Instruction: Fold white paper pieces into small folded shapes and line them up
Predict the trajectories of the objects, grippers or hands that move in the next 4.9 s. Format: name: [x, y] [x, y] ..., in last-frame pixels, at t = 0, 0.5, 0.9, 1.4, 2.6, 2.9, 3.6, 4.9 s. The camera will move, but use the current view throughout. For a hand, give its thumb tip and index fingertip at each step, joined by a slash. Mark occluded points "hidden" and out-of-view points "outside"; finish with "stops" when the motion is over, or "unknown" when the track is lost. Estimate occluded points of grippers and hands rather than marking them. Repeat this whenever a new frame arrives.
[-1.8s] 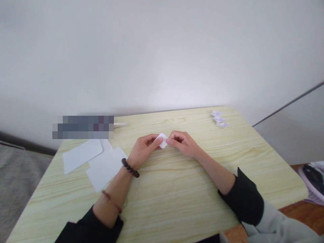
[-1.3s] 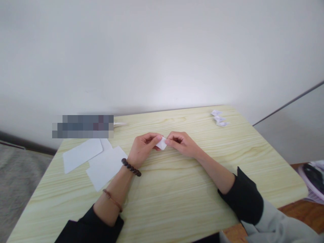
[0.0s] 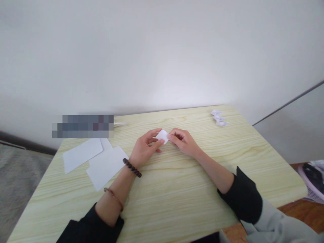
left hand: [165, 141]/[163, 131] [163, 144]/[164, 132] [163, 142]/[166, 138] [160, 141]/[162, 142] [158, 138]/[155, 141] [158, 140]/[156, 139] [160, 142]/[160, 137] [163, 139]/[162, 139]
right hand: [167, 136]/[172, 142] [167, 137]/[172, 143] [166, 139]/[169, 141] [167, 142]/[165, 143] [164, 137]/[168, 140] [165, 137]/[169, 139] [165, 138]/[168, 138] [165, 138]/[169, 142]

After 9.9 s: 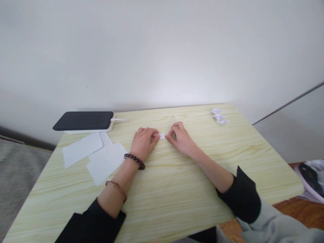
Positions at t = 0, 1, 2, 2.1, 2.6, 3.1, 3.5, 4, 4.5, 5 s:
right hand: [167, 136]/[169, 136] [164, 138]/[167, 139] [164, 139]/[165, 142] [163, 139]/[166, 142] [166, 136]/[169, 141] [164, 139]/[170, 145] [166, 137]/[165, 144] [165, 141]/[167, 147] [167, 137]/[168, 145] [165, 142]/[165, 145]

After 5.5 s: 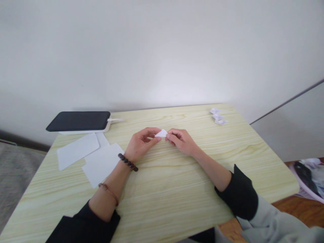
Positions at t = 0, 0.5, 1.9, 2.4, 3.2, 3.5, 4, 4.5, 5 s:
small folded white paper: [161, 134] [160, 134] [161, 141] [160, 137] [159, 135] [158, 135] [160, 136] stops
left hand: [162, 138]/[161, 132] [159, 133]/[158, 134] [162, 137]/[160, 140] [160, 132]/[158, 135] [161, 133]/[158, 134] [161, 134]/[159, 133] [160, 137]/[160, 135] [161, 137]/[161, 135] [163, 136]/[159, 130]
right hand: [166, 136]/[166, 142] [164, 140]/[168, 143] [164, 141]/[169, 148] [164, 138]/[169, 146] [163, 139]/[166, 142] [161, 142]/[164, 142] [161, 140]/[165, 141] [165, 137]/[165, 137] [166, 136]/[163, 137]

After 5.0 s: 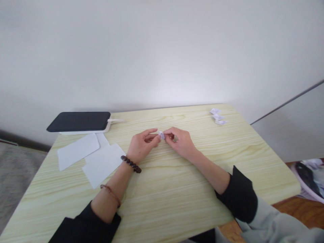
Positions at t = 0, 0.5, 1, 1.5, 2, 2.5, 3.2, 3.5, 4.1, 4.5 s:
left hand: [163, 136]/[159, 131] [162, 135]/[162, 132] [164, 138]/[160, 132] [162, 137]/[159, 134] [162, 137]/[160, 135] [162, 138]/[160, 139] stops

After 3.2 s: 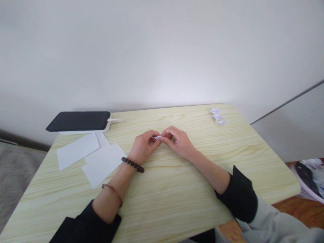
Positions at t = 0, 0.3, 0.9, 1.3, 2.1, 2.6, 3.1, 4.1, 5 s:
right hand: [161, 139]/[163, 138] [163, 136]/[163, 138] [162, 138]/[162, 139] [163, 136]/[163, 137] [162, 137]/[163, 138] [160, 139]/[160, 139] [160, 141]/[163, 145] [162, 141]/[165, 146] [163, 137]/[163, 139]

